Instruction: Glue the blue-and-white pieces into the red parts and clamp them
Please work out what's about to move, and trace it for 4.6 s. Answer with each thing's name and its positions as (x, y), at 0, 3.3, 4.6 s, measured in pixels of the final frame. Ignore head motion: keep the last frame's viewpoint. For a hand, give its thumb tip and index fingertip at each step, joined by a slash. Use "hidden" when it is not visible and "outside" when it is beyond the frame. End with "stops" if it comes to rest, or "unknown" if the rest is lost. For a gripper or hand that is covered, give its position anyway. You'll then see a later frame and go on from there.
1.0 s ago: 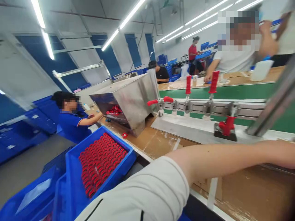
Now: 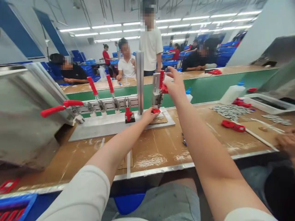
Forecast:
red plastic car-shaped part: (164, 89) (165, 123) (165, 121)
red toggle clamp handle: (161, 79) (164, 110) (164, 107)
left hand: (159, 114)/(157, 110) (132, 143)/(134, 144) (160, 113)/(158, 110)
right hand: (162, 83)/(165, 66) (169, 114)/(167, 111) (170, 112)/(162, 118)

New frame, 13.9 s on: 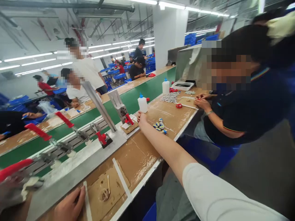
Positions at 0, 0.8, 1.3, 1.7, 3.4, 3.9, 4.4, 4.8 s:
red plastic car-shaped part: hidden hidden (107, 143) (108, 144) (95, 179) (90, 182) stops
right hand: (139, 114)/(139, 113) (126, 133)/(125, 133) (109, 145)/(107, 142) (114, 149)/(107, 143) unknown

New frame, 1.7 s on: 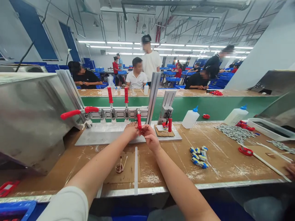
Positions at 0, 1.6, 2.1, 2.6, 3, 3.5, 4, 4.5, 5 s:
red plastic car-shaped part: (141, 130) (119, 148) (115, 147) (115, 147) (115, 147) (124, 142) (126, 144) stops
red plastic car-shaped part: (7, 188) (7, 188) (7, 188) (13, 191) (46, 176) (88, 156) stops
thin glue applicator stick: (121, 164) (121, 164) (121, 164) (121, 164) (121, 164) (122, 164) (123, 165) (131, 142) (132, 142)
left hand: (139, 131)/(139, 128) (120, 153)/(119, 149) (62, 173)/(48, 180) (36, 189)/(40, 187) (99, 155)/(99, 147) (125, 146)/(125, 142) (130, 149)/(131, 143) stops

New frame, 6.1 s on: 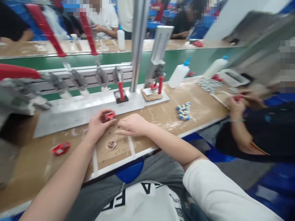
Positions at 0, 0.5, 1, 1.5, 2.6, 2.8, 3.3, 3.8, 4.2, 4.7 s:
red plastic car-shaped part: (154, 87) (154, 87) (154, 87) (154, 87) (154, 87) (154, 87) (154, 87) (154, 87) (154, 87) (164, 80)
red plastic car-shaped part: (109, 116) (107, 114) (109, 113) (111, 112) (113, 114) (116, 116) (119, 103) (148, 93) (149, 97) (147, 94)
blue-and-white piece: hidden (183, 105) (163, 100) (135, 96) (121, 111) (120, 115) (126, 102) hidden hidden hidden
red toggle clamp handle: (160, 85) (160, 85) (160, 85) (160, 85) (160, 85) (160, 85) (160, 85) (161, 84) (168, 31) (159, 39)
left hand: (118, 120)/(113, 111) (116, 115)/(111, 109) (117, 116)/(111, 108) (114, 114)/(109, 104) (118, 119)/(115, 112) (120, 121)/(118, 113) (125, 109)/(119, 98) (156, 99)/(150, 94) (158, 103)/(151, 97) (156, 98)/(147, 95)
right hand: (116, 134)/(123, 130) (179, 107)/(181, 107) (166, 94)/(165, 95) (134, 92)/(133, 92) (120, 116)/(116, 109) (119, 118)/(115, 113) (126, 106)/(123, 101) (175, 78)/(168, 89) (185, 39)/(174, 43) (160, 83)/(163, 78)

